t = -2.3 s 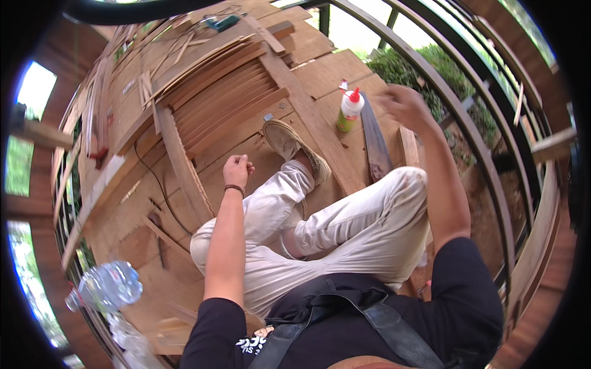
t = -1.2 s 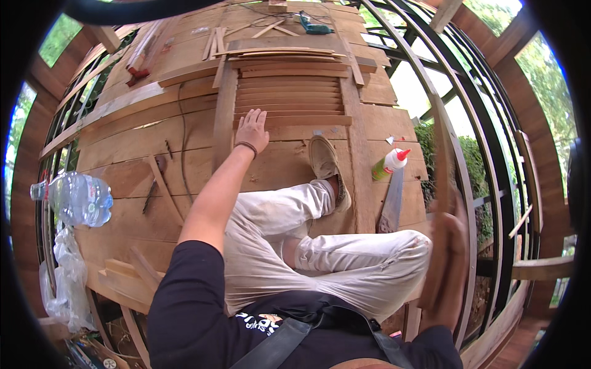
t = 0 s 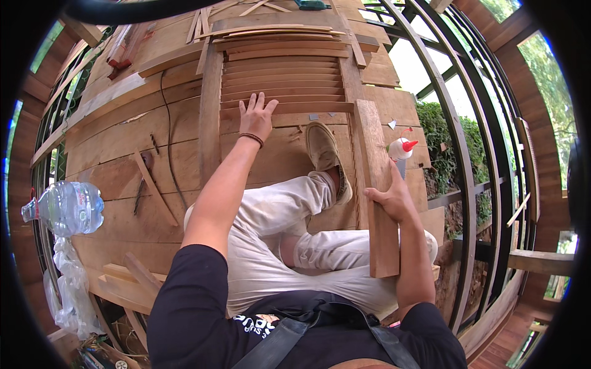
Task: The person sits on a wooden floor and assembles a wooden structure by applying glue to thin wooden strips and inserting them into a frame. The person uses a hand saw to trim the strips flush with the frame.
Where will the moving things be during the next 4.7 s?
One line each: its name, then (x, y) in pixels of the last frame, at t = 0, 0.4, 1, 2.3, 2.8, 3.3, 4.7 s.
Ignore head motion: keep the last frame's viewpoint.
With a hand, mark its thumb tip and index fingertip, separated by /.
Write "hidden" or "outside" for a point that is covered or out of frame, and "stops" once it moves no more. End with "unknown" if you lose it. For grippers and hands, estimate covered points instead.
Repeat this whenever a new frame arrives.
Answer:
thick wooden block: (379, 186) (382, 184) (380, 187) (372, 187) (373, 187) (466, 208) (423, 216)
left hand: (265, 113)/(274, 100) (266, 112)/(275, 100) (273, 117)/(277, 99) (268, 116)/(274, 99) (267, 117)/(272, 100) (273, 127)/(276, 106) (287, 166)/(288, 163)
right hand: (369, 188)/(394, 159) (370, 189)/(393, 159) (370, 192)/(393, 162) (366, 191)/(393, 160) (362, 192)/(389, 161) (464, 207)/(475, 185) (381, 231)/(375, 233)

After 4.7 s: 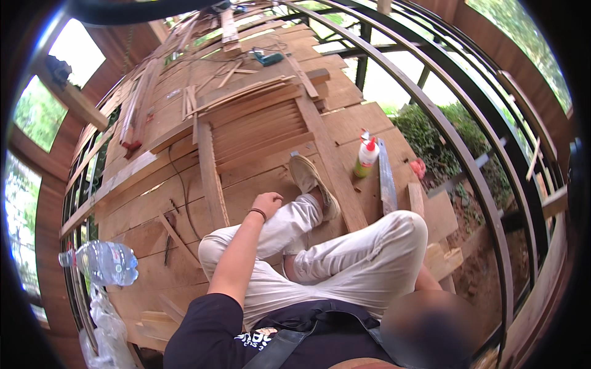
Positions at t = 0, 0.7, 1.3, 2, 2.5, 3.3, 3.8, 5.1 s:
hand saw: (387, 183) (438, 155) (355, 142) (330, 163) (328, 166) (327, 166) (328, 167) (324, 157)
left hand: (279, 200)/(281, 198) (290, 196)/(291, 194) (300, 135)/(298, 131) (308, 134)/(305, 138) (309, 134)/(303, 138) (311, 133)/(303, 138) stops
right hand: (388, 236)/(384, 240) (454, 175)/(444, 170) (365, 187)/(365, 193) (346, 201)/(354, 197) (343, 206)/(349, 194) (343, 206)/(349, 195) (342, 204)/(348, 193) (343, 197)/(347, 186)

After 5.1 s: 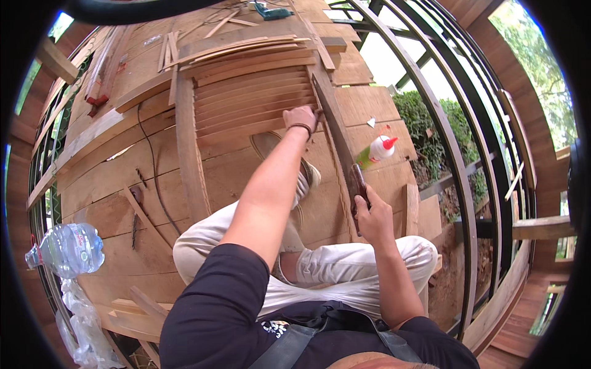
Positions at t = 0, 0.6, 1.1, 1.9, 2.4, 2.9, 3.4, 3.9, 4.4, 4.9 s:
hand saw: (342, 148) (342, 147) (338, 130) (346, 153) (344, 148) (346, 148) (343, 146) (345, 152) (343, 149) (347, 159)
left hand: (323, 111)/(310, 113) (320, 110)/(312, 110) (319, 110)/(312, 112) (319, 117)/(311, 114) (320, 114)/(309, 110) (319, 115)/(308, 109) (308, 116)/(300, 109) (318, 114)/(307, 107) (320, 113)/(310, 108) (316, 111)/(307, 105)
right hand: (358, 200)/(362, 186) (357, 196)/(359, 184) (351, 181)/(355, 168) (359, 207)/(362, 195) (358, 197)/(363, 185) (354, 198)/(356, 186) (349, 198)/(353, 190) (358, 201)/(361, 190) (360, 193)/(359, 183) (364, 208)/(367, 194)

